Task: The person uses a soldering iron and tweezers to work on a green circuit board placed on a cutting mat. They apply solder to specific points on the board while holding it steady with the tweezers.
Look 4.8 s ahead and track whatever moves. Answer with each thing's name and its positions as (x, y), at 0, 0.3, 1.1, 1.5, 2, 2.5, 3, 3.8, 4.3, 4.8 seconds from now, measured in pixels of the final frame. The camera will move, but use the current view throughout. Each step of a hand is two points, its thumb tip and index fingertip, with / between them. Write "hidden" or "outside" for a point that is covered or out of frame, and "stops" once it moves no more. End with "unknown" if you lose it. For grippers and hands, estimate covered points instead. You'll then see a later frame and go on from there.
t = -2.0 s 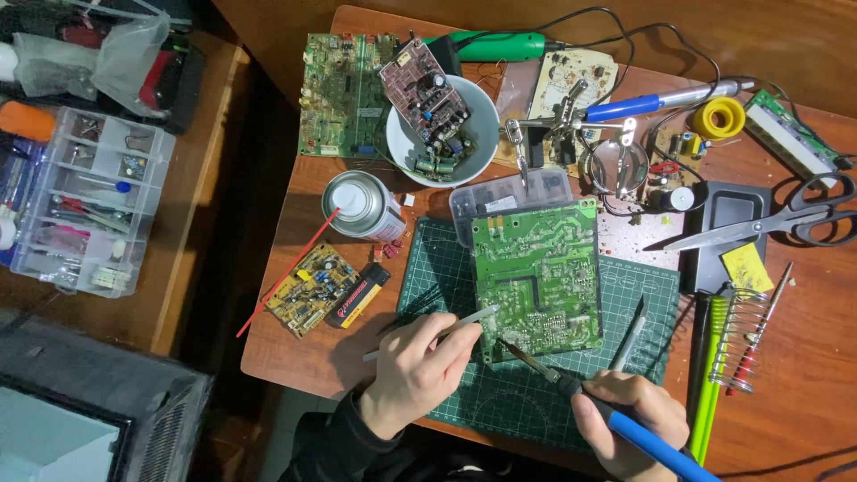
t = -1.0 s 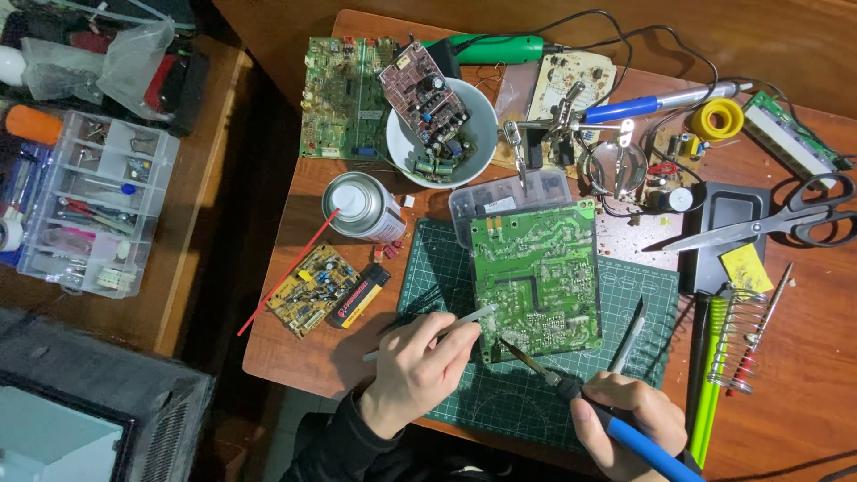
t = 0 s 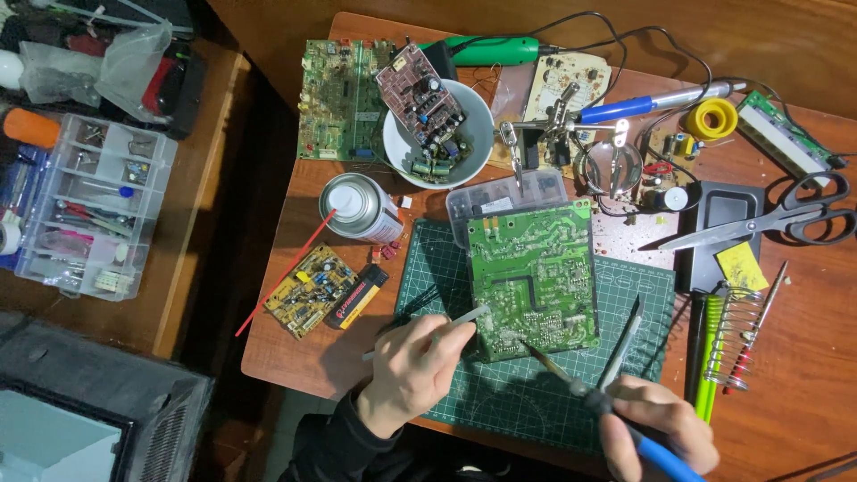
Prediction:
blue-handled soldering iron: (613, 416) (661, 435) (647, 454) (657, 458) (640, 436) (638, 429) (652, 457) (650, 457) (648, 454) (669, 423)
translucent glue stick: (426, 333) (423, 354) (433, 343) (403, 335) stops
black tweezers: hidden hidden hidden (465, 397) (498, 393) (506, 391) (498, 395) (511, 396) (512, 398) (489, 368)
left hand: (460, 336)/(468, 324) (469, 358)/(469, 340) (436, 304)/(428, 299) (455, 356)/(452, 361) (507, 398)/(503, 383) (509, 398)/(505, 382) (520, 395)/(500, 399) (517, 403)/(513, 391) (516, 401)/(515, 392) (495, 377)/(494, 365)
right hand: (599, 414)/(614, 413) (672, 438)/(685, 430) (636, 451)/(652, 450) (655, 463)/(672, 455) (631, 427)/(647, 434) (633, 430)/(650, 430) (653, 463)/(669, 458) (644, 463)/(665, 458) (638, 455)/(658, 453) (657, 414)/(674, 414)

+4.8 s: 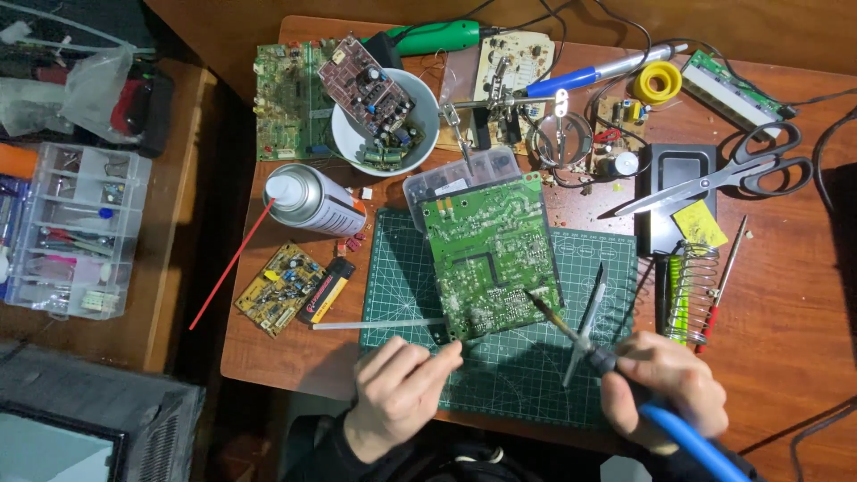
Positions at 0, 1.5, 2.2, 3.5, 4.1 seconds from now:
blue-handled soldering iron: (624, 382) (570, 379) stops
black tweezers: (453, 347) (457, 325) stops
left hand: (461, 355)/(457, 344) (456, 329)/(458, 317) stops
right hand: (612, 374)/(629, 373) (553, 374)/(564, 375) (553, 375)/(567, 377) (550, 376)/(561, 376) (550, 375)/(559, 377)

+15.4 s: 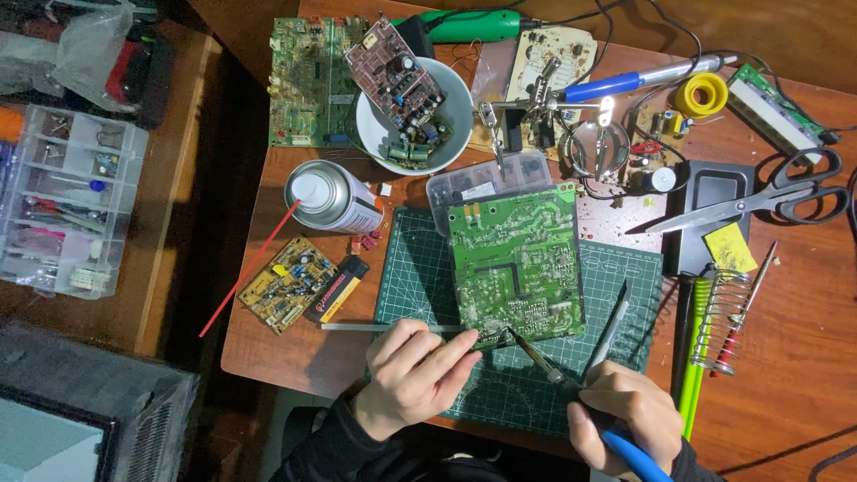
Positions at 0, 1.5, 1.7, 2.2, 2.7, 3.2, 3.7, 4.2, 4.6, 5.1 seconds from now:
blue-handled soldering iron: (587, 404) (605, 403) (605, 402) (606, 400) (607, 399) (609, 401) (612, 399) (615, 399) (614, 398) (609, 405)
right hand: (571, 403)/(580, 400) (580, 389)/(590, 396) (581, 386)/(591, 398) (582, 386)/(590, 391) (585, 382)/(590, 391) (588, 383)/(590, 389) (592, 379)/(596, 392) (596, 380)/(599, 390) (594, 380)/(599, 390) (591, 390)/(600, 401)

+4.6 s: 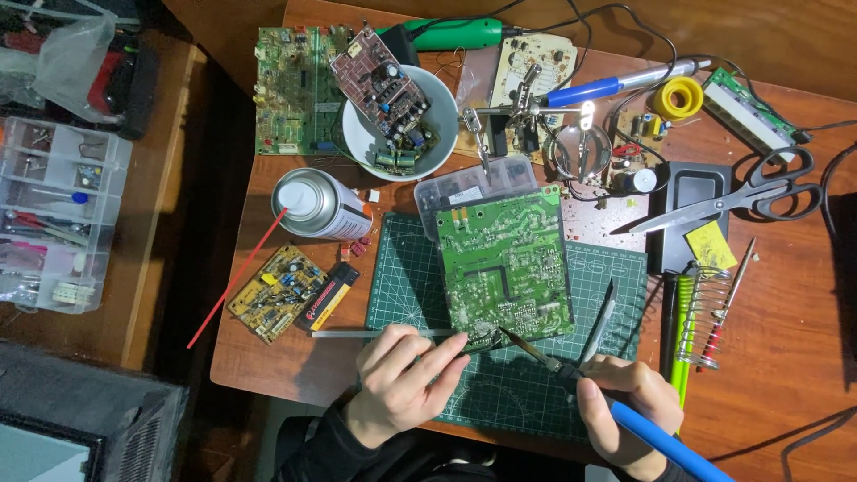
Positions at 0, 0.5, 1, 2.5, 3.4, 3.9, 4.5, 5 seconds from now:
blue-handled soldering iron: (603, 396) (598, 403) (587, 409) (589, 417) (611, 418) (624, 430) (611, 425) (606, 424)
black tweezers: (467, 348) (467, 349) (467, 347) (457, 346) (452, 345) (475, 390) (476, 373) (478, 373)
left hand: (466, 355)/(464, 336) (465, 355)/(461, 336) (466, 354)/(463, 335) (459, 351)/(456, 329) (453, 349)/(451, 330) (478, 401)/(474, 385) (482, 379)/(478, 379) (483, 380)/(478, 376)
right hand: (583, 379)/(588, 389) (579, 389)/(590, 400) (570, 395)/(577, 403) (574, 403)/(585, 415) (599, 406)/(605, 414) (632, 434)/(638, 427) (608, 429)/(619, 421) (599, 423)/(611, 419)

